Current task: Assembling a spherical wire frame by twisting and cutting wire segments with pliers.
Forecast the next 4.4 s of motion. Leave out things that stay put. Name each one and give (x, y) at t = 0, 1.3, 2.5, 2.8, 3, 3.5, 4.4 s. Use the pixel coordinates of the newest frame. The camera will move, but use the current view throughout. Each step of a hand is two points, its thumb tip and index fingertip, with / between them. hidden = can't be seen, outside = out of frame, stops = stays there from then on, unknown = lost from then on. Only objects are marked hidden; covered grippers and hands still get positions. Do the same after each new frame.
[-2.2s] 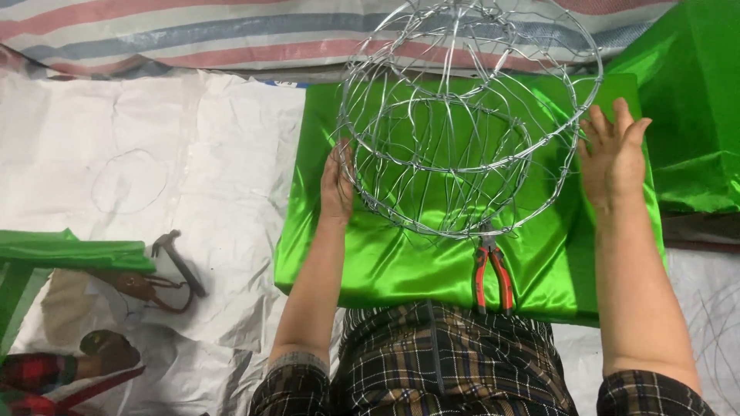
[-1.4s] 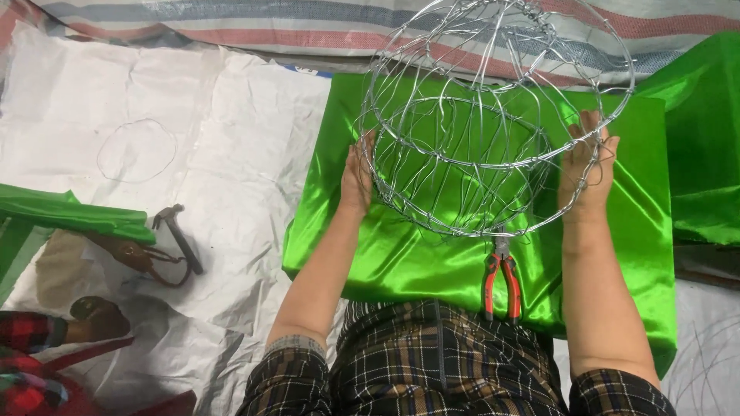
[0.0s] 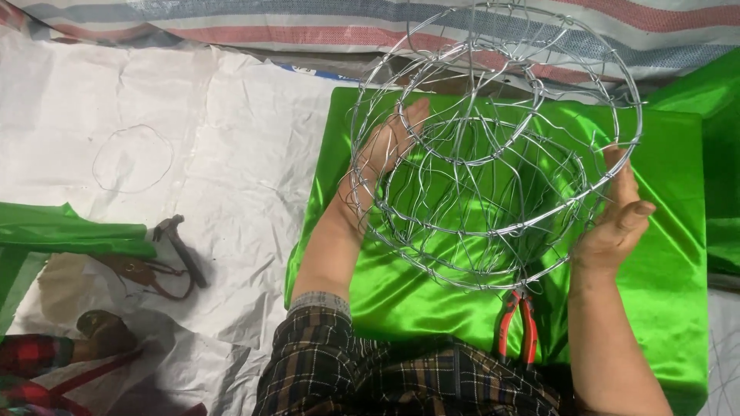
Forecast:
spherical silver wire frame: (488, 148) (526, 156) (530, 163) stops
left hand: (398, 103)/(425, 98) (370, 125)/(407, 112) (389, 94)/(435, 99) (394, 100)/(436, 103) (397, 101)/(437, 103) (365, 108)/(405, 107) (364, 155)/(389, 129)
right hand: (652, 212)/(617, 152) (717, 157)/(644, 104) (685, 229)/(696, 204) (628, 273)/(690, 214) (627, 265)/(687, 212) (689, 289)/(736, 230) (672, 236)/(672, 173)

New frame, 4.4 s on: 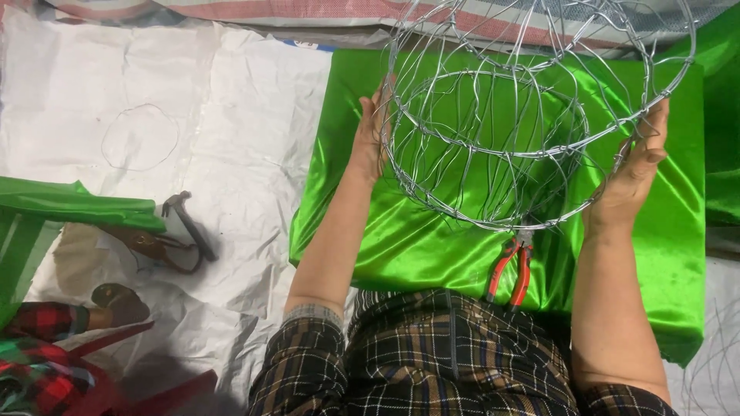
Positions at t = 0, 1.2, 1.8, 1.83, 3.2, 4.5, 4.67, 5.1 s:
left hand: (364, 100)/(389, 79) (382, 105)/(392, 107) (393, 98)/(398, 102) (392, 98)/(397, 104) (356, 132)/(361, 135) (471, 201)/(442, 176) (465, 196)/(445, 181) (466, 197)/(445, 196)
right hand: (663, 158)/(667, 103) (676, 204)/(666, 166) (524, 214)/(585, 136) (524, 209)/(579, 132) (569, 210)/(615, 138) (477, 210)/(511, 144) (475, 208)/(509, 142) (473, 189)/(517, 140)

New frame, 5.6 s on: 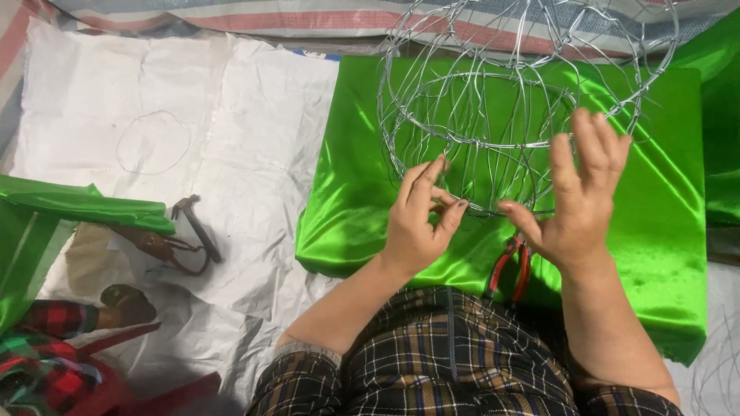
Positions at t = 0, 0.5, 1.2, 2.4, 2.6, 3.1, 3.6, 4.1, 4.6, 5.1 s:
spherical silver wire frame: (520, 87) (522, 87) (513, 85) (520, 95) (517, 104) (499, 117) (506, 114) (503, 113) (508, 116) (523, 121)
left hand: (461, 202)/(444, 162) (469, 214)/(477, 189) (474, 219)/(475, 195) (394, 164)/(356, 134) (364, 133)/(339, 96) (374, 105)/(359, 80) (350, 119)/(346, 94) (354, 130)/(356, 102) (334, 80)/(360, 59) (363, 98)/(379, 65)
right hand: (504, 204)/(559, 137) (534, 210)/(531, 190) (620, 175)/(621, 153) (675, 105)/(680, 104) (635, 179)/(642, 170) (547, 214)/(549, 200) (633, 189)/(690, 138) (594, 190)/(647, 137) (702, 183)/(679, 122) (696, 167)/(672, 108)

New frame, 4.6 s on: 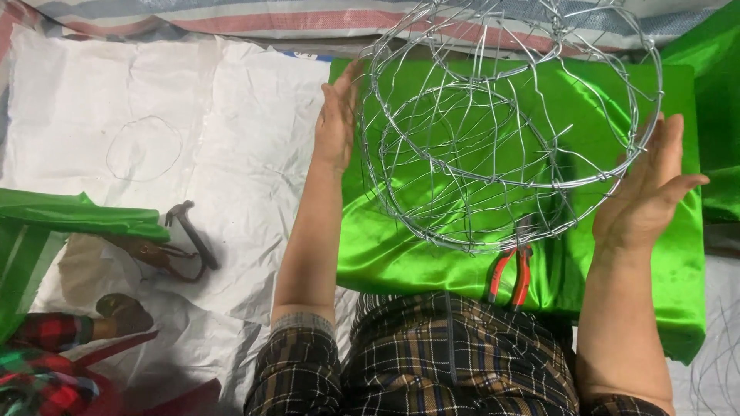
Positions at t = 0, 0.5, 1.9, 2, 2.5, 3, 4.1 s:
spherical silver wire frame: (504, 118) (520, 124) (552, 95) (542, 87) (537, 98) (523, 107) (535, 102)
left hand: (325, 86)/(351, 62) (356, 104)/(371, 68) (396, 87)/(370, 41) (397, 96)/(371, 54) (397, 109)/(374, 64) (353, 137)/(361, 128) (359, 137)/(384, 135)
right hand: (703, 184)/(677, 119) (696, 167)/(670, 106) outside/(712, 52) outside/(692, 36) (734, 95)/(677, 42) (693, 117)/(632, 94) (632, 119)/(597, 110)

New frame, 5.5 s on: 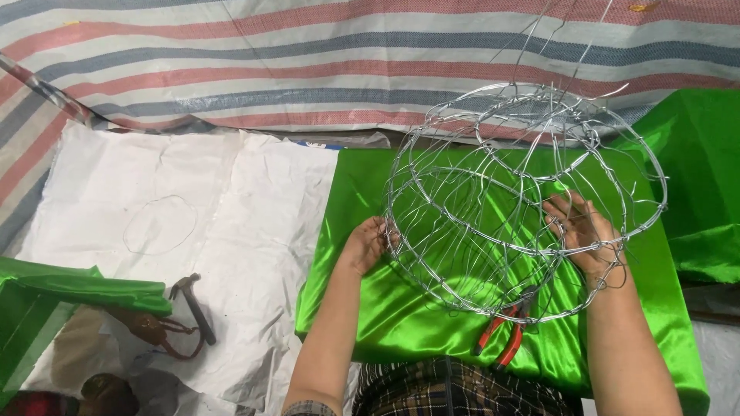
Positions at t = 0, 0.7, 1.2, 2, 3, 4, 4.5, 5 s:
spherical silver wire frame: (520, 201) (515, 205) (515, 210) (514, 216) (508, 211) (535, 203) (570, 201) (526, 189)
left hand: (381, 224)/(387, 222) (380, 229)/(391, 227) (380, 230)/(393, 226) (391, 220)/(396, 218) (382, 212)/(390, 207) (393, 225)/(402, 221) (454, 204)/(460, 179) (467, 186)/(468, 178)
right hand: (587, 204)/(570, 197) (585, 206)/(570, 201) (586, 204)/(568, 199) (604, 205)/(575, 197) (603, 202)/(572, 192) (675, 251)/(668, 218) (704, 233)/(673, 206) (582, 198)/(526, 191)

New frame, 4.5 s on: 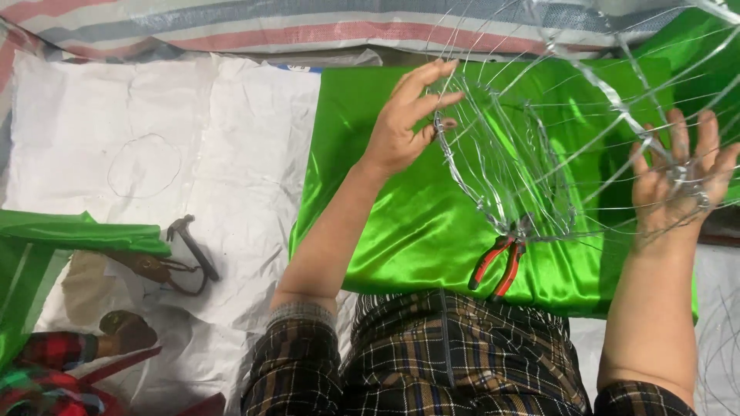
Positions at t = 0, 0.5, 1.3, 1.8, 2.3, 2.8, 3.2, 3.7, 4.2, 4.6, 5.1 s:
spherical silver wire frame: (584, 116) (538, 99) (518, 103) (506, 107) (491, 104) (504, 107) (512, 114) (517, 112) (515, 112) stops
red and black pliers: (506, 251) (506, 251) (495, 249) (527, 249) (566, 243) (646, 256) (562, 233) (522, 226) (537, 232) (535, 223) (547, 219)
left hand: (453, 122)/(460, 91) (470, 91)/(471, 78) (449, 87)/(451, 64) (399, 92)/(421, 45) (377, 90)/(377, 46) (450, 96)/(444, 60) (490, 123)/(477, 93) (480, 118)/(480, 98) (477, 113)/(478, 98) (475, 115)/(485, 91) (469, 93)/(476, 76)
right hand: (734, 144)/(701, 116) (598, 111)/(534, 106) (474, 261)/(499, 243) (518, 270)/(535, 234) (585, 267)/(575, 245) (629, 306)/(618, 208) (563, 279)/(516, 201) (522, 259)/(491, 218) (526, 262)/(491, 208) (529, 255)/(486, 189) (536, 241)/(516, 198)

